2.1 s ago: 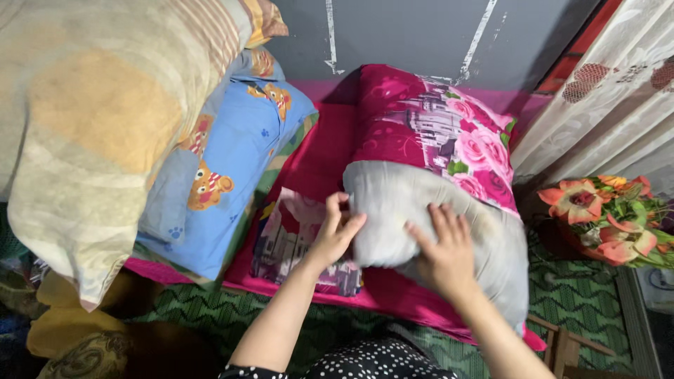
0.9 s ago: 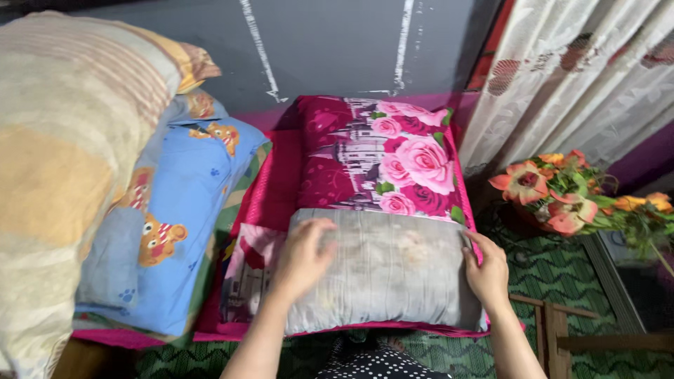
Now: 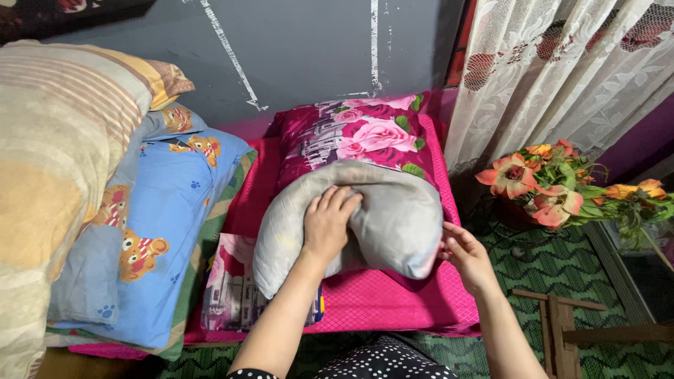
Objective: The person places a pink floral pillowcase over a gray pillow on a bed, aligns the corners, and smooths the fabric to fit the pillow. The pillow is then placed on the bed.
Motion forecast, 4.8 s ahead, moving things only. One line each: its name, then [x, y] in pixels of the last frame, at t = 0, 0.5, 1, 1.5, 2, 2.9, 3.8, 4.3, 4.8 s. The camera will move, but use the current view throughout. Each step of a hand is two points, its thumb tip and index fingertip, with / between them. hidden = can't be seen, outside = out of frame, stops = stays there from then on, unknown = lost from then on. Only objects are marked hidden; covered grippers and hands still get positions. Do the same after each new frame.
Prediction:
gray pillow: [358, 216] [350, 212] [346, 197] [351, 186] [364, 145] [341, 146] [354, 139] [362, 143] [353, 127]
pink floral pillowcase: [356, 139] [358, 136] [363, 138] [355, 120] [355, 120] [375, 227] [337, 210] [337, 207] [347, 191]
left hand: [343, 216]/[358, 196] [337, 208]/[349, 191] [332, 177]/[340, 170] [339, 159]/[349, 150] [331, 167]/[319, 137] [333, 223]/[340, 217] [291, 162]/[288, 154] [293, 156]/[312, 135] [294, 148]/[305, 143]
right hand: [447, 238]/[443, 223] [422, 255]/[427, 234] [454, 266]/[468, 243] [371, 213]/[345, 195] [377, 150]/[373, 111] [318, 164]/[309, 127] [336, 170]/[317, 156] [381, 195]/[383, 188] [376, 157]/[384, 121]

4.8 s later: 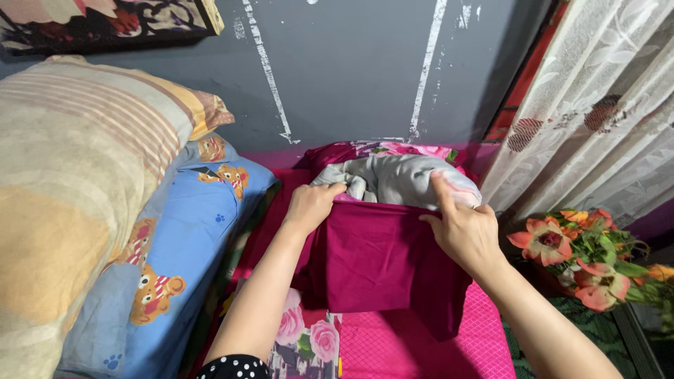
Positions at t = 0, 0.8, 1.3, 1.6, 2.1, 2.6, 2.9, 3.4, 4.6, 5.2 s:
gray pillow: [398, 181] [389, 230] [394, 250] [392, 235] [376, 271] [411, 272] [417, 277] [407, 256] [388, 267] hidden
pink floral pillowcase: [384, 247] [386, 272] [393, 285] [391, 276] [398, 253] [394, 278] [397, 291] [399, 280] [392, 273] [406, 251]
left hand: [329, 192]/[342, 188] [329, 264]/[324, 265] [337, 258]/[318, 262] [330, 252]/[320, 250] [353, 288]/[346, 288] [363, 255]/[356, 252] [372, 277]/[359, 277] [338, 274]/[328, 271] [350, 266]/[348, 258] [348, 221]/[344, 208]
right hand: [423, 219]/[437, 184] [431, 275]/[441, 263] [452, 289]/[459, 301] [448, 289]/[452, 278] [399, 303]/[397, 277] [427, 323]/[432, 301] [456, 322]/[468, 317] [442, 273]/[448, 263] [428, 289]/[413, 280] [475, 210]/[481, 209]

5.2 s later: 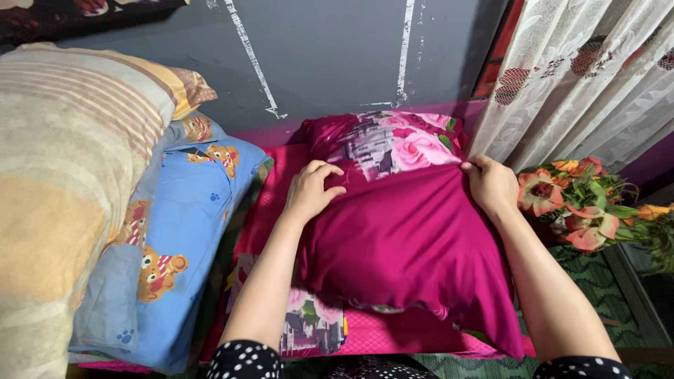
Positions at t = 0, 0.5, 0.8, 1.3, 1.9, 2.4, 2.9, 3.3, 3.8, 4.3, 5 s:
gray pillow: hidden hidden hidden [367, 221] [384, 228] [400, 235] [400, 225] [394, 212] [396, 225] [400, 220] [402, 220]
pink floral pillowcase: [400, 211] [403, 227] [400, 221] [403, 228] [417, 235] [414, 243] [407, 237] [401, 232] [394, 238] [396, 230] [395, 232]
left hand: [341, 185]/[335, 173] [358, 331]/[368, 297] [348, 287]/[352, 288] [359, 314]/[367, 316] [384, 310]/[378, 312] [364, 305]/[337, 280] [361, 308]/[316, 276] [334, 291]/[317, 254] [368, 321]/[358, 287] [326, 328]/[294, 311] [316, 309]/[298, 295]
right hand: [464, 164]/[470, 163] [483, 268]/[507, 241] [480, 261]/[505, 239] [505, 282]/[514, 261] [520, 307]/[506, 275] [428, 321]/[425, 277] [391, 281]/[383, 254] [411, 258]/[424, 221] [414, 265]/[435, 229] [401, 274]/[410, 240] [414, 259]/[429, 226]

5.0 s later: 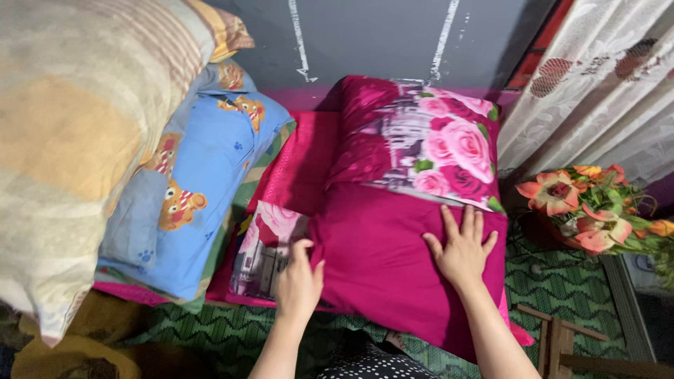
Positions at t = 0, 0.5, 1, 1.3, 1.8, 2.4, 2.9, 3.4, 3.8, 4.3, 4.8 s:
gray pillow: [421, 195] [422, 199] [377, 188] [410, 195] hidden hidden hidden [440, 219] [434, 217] hidden hidden
left hand: [323, 263]/[308, 247] [382, 255]/[377, 216] [388, 230]/[375, 199] [379, 214]/[371, 204] [394, 202]/[387, 196] [353, 202]/[361, 197] [372, 217]/[367, 211] [362, 189]/[363, 191] [382, 211]/[387, 210] [378, 176]/[364, 169] [361, 177]/[350, 168]
right hand: [425, 235]/[446, 206] [428, 243]/[455, 213] [426, 228]/[444, 204] [462, 220]/[470, 209] [477, 235]/[468, 232] [474, 239]/[472, 230] [477, 243]/[475, 237] [454, 237]/[460, 226] [449, 248]/[456, 240] [466, 183]/[472, 181] [463, 196]/[475, 192]

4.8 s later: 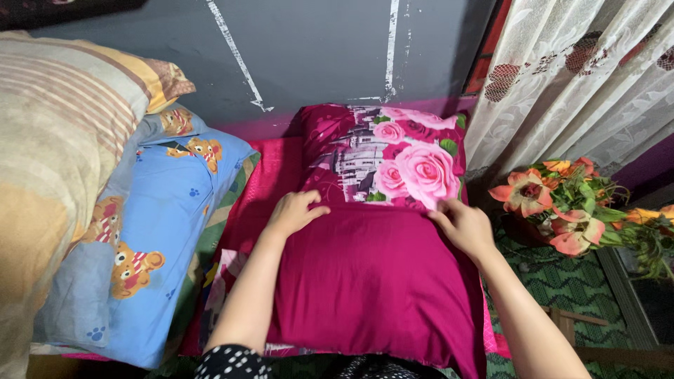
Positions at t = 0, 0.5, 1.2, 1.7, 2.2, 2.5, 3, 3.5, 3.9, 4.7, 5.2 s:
gray pillow: hidden hidden hidden hidden hidden [417, 224] [429, 231] hidden hidden hidden hidden
pink floral pillowcase: [379, 223] [381, 229] [382, 234] [380, 237] [385, 236] [389, 232] [385, 232] [390, 235] [380, 232] [385, 242] [384, 224]
left hand: [327, 208]/[315, 201] [371, 276]/[359, 234] [368, 274]/[353, 234] [356, 291]/[337, 254] [341, 230]/[342, 215] [330, 201]/[340, 192] [408, 279]/[418, 257] [345, 250]/[348, 232] [294, 223]/[292, 218] [283, 246]/[287, 245] [332, 179]/[337, 178]
right hand: [431, 214]/[443, 208] [397, 290]/[411, 249] [409, 291]/[415, 254] [421, 315]/[434, 284] [462, 245]/[462, 229] [462, 215]/[461, 204] [467, 226]/[465, 223] [473, 250]/[471, 241] [503, 251]/[503, 249] [471, 279]/[463, 277] [444, 177]/[449, 154]

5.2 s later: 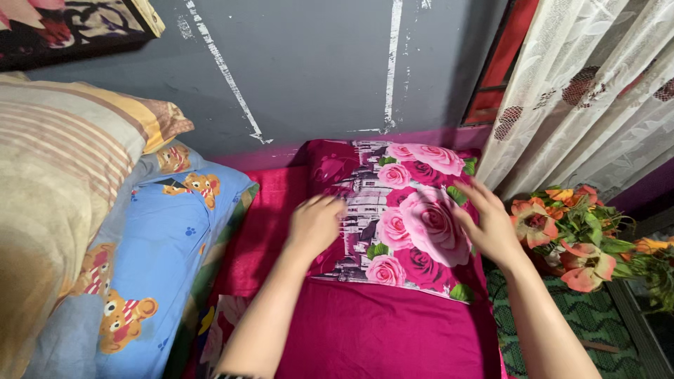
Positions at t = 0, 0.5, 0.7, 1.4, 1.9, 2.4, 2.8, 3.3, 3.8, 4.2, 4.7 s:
pink floral pillowcase: [392, 263] [389, 256] [389, 256] [390, 249] [389, 254] [391, 276] [394, 280] [396, 270] [332, 239] [304, 215] [362, 180]
left hand: [335, 215]/[340, 213] [382, 217]/[372, 187] [383, 217]/[372, 189] [375, 188]/[359, 164] [383, 207]/[370, 178] [373, 320]/[374, 281] [344, 328]/[331, 293] outside [301, 312]/[269, 295] [164, 181]/[146, 159] [184, 105]/[170, 97]
right hand: [454, 212]/[459, 187] [390, 224]/[403, 193] [389, 224]/[402, 193] [403, 181]/[415, 158] [404, 211]/[414, 183] [416, 322]/[426, 281] [491, 281]/[488, 274] [460, 224]/[466, 204] [415, 189]/[419, 160] [421, 231]/[420, 226] [513, 217]/[494, 209]

